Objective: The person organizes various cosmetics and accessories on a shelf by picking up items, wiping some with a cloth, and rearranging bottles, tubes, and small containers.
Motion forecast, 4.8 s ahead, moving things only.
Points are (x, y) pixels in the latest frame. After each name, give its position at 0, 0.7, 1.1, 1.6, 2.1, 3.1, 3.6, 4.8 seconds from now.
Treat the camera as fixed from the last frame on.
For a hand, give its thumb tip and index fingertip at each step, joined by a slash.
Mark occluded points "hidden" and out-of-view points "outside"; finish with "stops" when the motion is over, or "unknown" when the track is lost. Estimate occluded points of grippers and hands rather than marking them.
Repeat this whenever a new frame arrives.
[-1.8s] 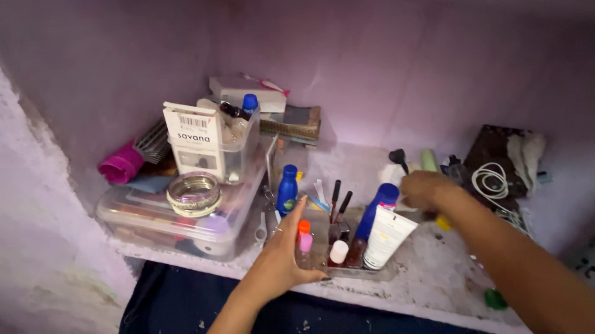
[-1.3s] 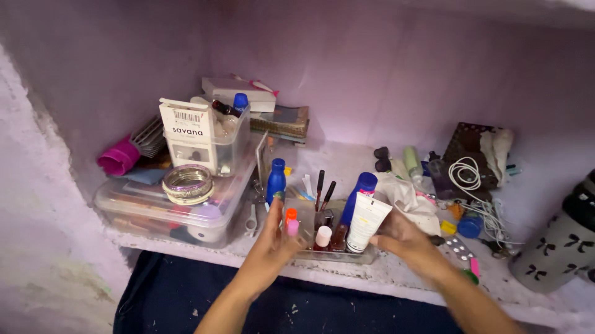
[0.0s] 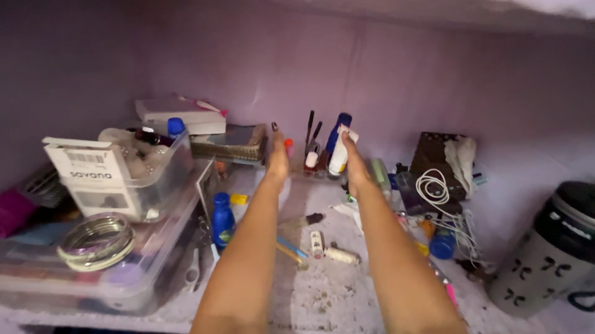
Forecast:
small clear bottle with black cap: (303, 222) (303, 222) (303, 222) (322, 213) (325, 186) (313, 197) (311, 203) (341, 145)
left hand: (276, 133)/(284, 137) (282, 137)/(284, 142) (293, 127)/(284, 137) (315, 209)/(312, 194) (308, 203)/(308, 192) (295, 183)/(297, 194) (297, 191)/(293, 203) (307, 207)/(297, 205)
right hand: (345, 135)/(345, 141) (334, 141)/(337, 148) (337, 133)/(346, 130) (340, 182)/(333, 177) (329, 198)/(324, 183) (317, 195)/(321, 195) (319, 190)/(317, 198) (338, 153)/(339, 141)

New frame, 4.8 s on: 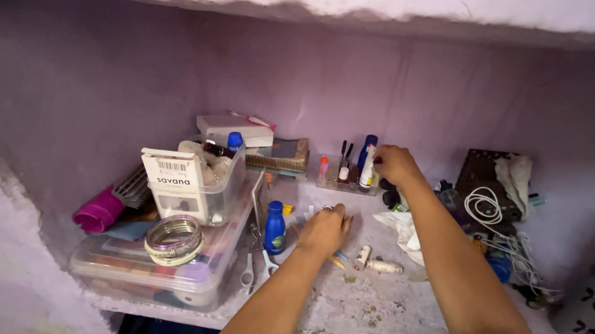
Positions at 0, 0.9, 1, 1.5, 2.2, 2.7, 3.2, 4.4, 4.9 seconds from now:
white wiping cloth: (403, 232) (403, 232) (403, 232) (403, 232) (403, 232) (403, 232) (403, 232) (352, 197) (362, 206)
small clear bottle with black cap: (377, 161) (384, 158) (389, 151) (333, 141) (325, 159) stops
small clear bottle with black cap: (437, 282) (437, 282) (437, 282) (437, 282) (437, 282) (437, 282) (389, 248) (348, 189) (352, 202)
left hand: (348, 219)/(338, 217) (350, 220)/(341, 217) (350, 220)/(341, 217) (351, 222)/(343, 218) (344, 225)/(340, 218) (347, 224)/(341, 220) (385, 249)/(384, 229) (326, 187)/(354, 180) (347, 198)/(368, 196)
right hand: (375, 169)/(376, 157) (378, 163)/(382, 153) (388, 151)/(391, 146) (333, 137)/(333, 127) (337, 135)/(335, 130) (428, 266)/(413, 257) (395, 249)/(388, 240) (345, 206)/(356, 182) (360, 202)/(364, 193)

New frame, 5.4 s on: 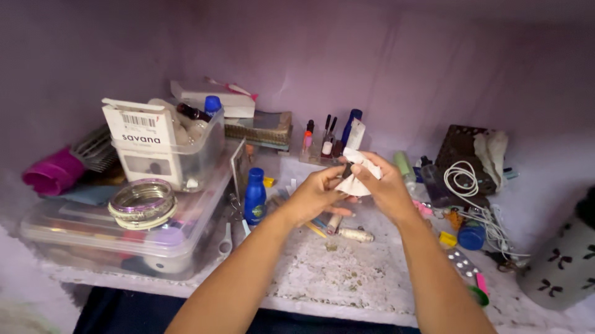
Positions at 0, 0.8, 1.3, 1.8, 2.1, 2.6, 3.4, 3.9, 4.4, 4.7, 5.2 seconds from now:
white wiping cloth: (359, 173) (367, 170) (367, 175) (367, 171) (367, 173) (366, 179) (367, 212) stops
small clear bottle with black cap: (344, 173) (342, 167) (344, 165) (338, 169) (339, 168) (341, 178) (342, 178) (341, 114) (325, 120) (323, 127) (321, 139)
left hand: (350, 189)/(356, 168) (344, 179)/(342, 153) (344, 175)/(349, 166) (342, 181)/(339, 163) (340, 179)/(342, 159) (344, 187)/(346, 170) (331, 186)/(337, 174) (329, 188)/(329, 178) (328, 184)/(330, 164) (327, 183)/(329, 163) (323, 182)/(328, 166)
right hand: (358, 167)/(353, 158) (356, 169)/(363, 157) (362, 172)/(359, 160) (365, 172)/(361, 157) (368, 175)/(361, 157) (347, 181)/(355, 174) (347, 181)/(350, 170) (347, 111)/(346, 103) (324, 108)/(324, 103) (323, 115)/(324, 108) (364, 100)/(361, 95)

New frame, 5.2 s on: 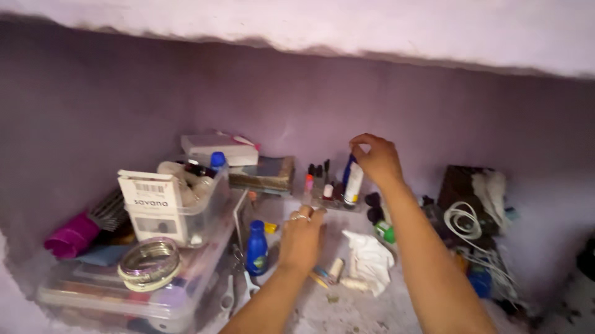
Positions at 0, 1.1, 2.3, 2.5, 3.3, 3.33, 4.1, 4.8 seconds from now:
white wiping cloth: (369, 260) (369, 260) (336, 231) (344, 225) (349, 244) (349, 242) (369, 221) (389, 216)
small green balm jar: (386, 232) (384, 208) (349, 236) (343, 241) (333, 232) (333, 234) (351, 245) (310, 206)
left hand: (319, 228)/(323, 211) (326, 229)/(335, 213) (347, 248)/(351, 235) (351, 255)/(350, 234) (354, 252)/(335, 208) (354, 251)/(337, 211) (361, 270)/(352, 216) (327, 226)/(310, 190)
right hand: (354, 148)/(351, 143) (393, 201)/(396, 194) (328, 247)/(320, 229) (341, 230)/(335, 221) (349, 231)/(338, 218) (347, 232)/(338, 222) (360, 223)/(346, 227) (380, 203)/(378, 232)

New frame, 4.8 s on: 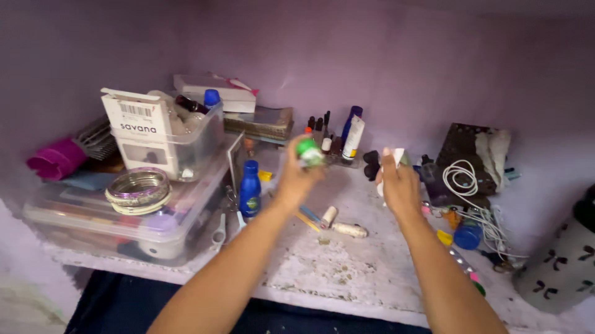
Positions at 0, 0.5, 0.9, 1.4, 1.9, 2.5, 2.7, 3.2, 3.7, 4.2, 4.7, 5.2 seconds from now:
white wiping cloth: (390, 167) (395, 167) (396, 168) (393, 179) (397, 180) (361, 191) (343, 193) (360, 191) (344, 197) stops
bunch of pastel eyebrow razors: (309, 218) (309, 218) (309, 218) (309, 218) (321, 192) (335, 174) (328, 175) (309, 168) (308, 167) (311, 171) (312, 174) (308, 170)
small clear razor cap: hidden hidden hidden hidden hidden hidden hidden hidden hidden (392, 278) (356, 172) (355, 184)
left hand: (327, 175)/(311, 139) (309, 154)/(305, 144) (303, 160)/(295, 153) (294, 218)/(308, 209) (317, 200)/(320, 193) (332, 166)/(336, 155) (328, 164)/(333, 154) (309, 157)/(309, 149) (306, 158)/(306, 149) (311, 158)/(311, 152) (315, 161)/(312, 155) (311, 155)/(309, 151)
right hand: (383, 153)/(378, 185) (384, 155)/(375, 185) (382, 159)/(377, 186) (384, 159)/(376, 183) (390, 157)/(379, 184) (363, 168)/(348, 170) (344, 185)/(339, 193) (358, 190)/(359, 194) (387, 176)/(388, 169) (391, 286)/(391, 280) (357, 179)/(352, 173) (358, 191)/(354, 178)

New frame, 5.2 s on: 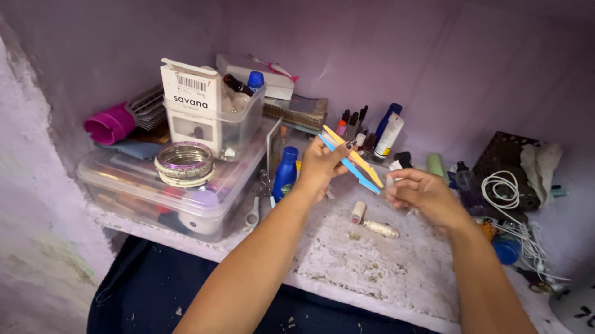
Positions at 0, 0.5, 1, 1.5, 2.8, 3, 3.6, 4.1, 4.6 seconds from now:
white wiping cloth: (394, 176) (394, 176) hidden hidden (376, 158) (366, 161) (418, 182) stops
bunch of pastel eyebrow razors: (351, 160) (346, 155) (344, 153) (351, 160) (361, 190) (350, 164) (352, 157) (363, 163) (359, 161)
small clear razor cap: (388, 182) (385, 173) (381, 171) (377, 174) hidden hidden hidden hidden hidden
left hand: (347, 146)/(344, 142) (340, 142)/(336, 139) (338, 141)/(332, 137) (347, 147)/(344, 143) (371, 163)/(377, 150) (354, 149)/(360, 140) (348, 140)/(353, 134) (360, 150)/(366, 139) (368, 161)/(371, 156)
right hand: (391, 189)/(387, 175) (394, 172)/(391, 169) (394, 176)/(386, 169) (385, 179)/(378, 170) (392, 177)/(380, 160) (381, 184)/(366, 165) (383, 174)/(369, 168) (386, 174)/(372, 174) (391, 175)/(384, 172)

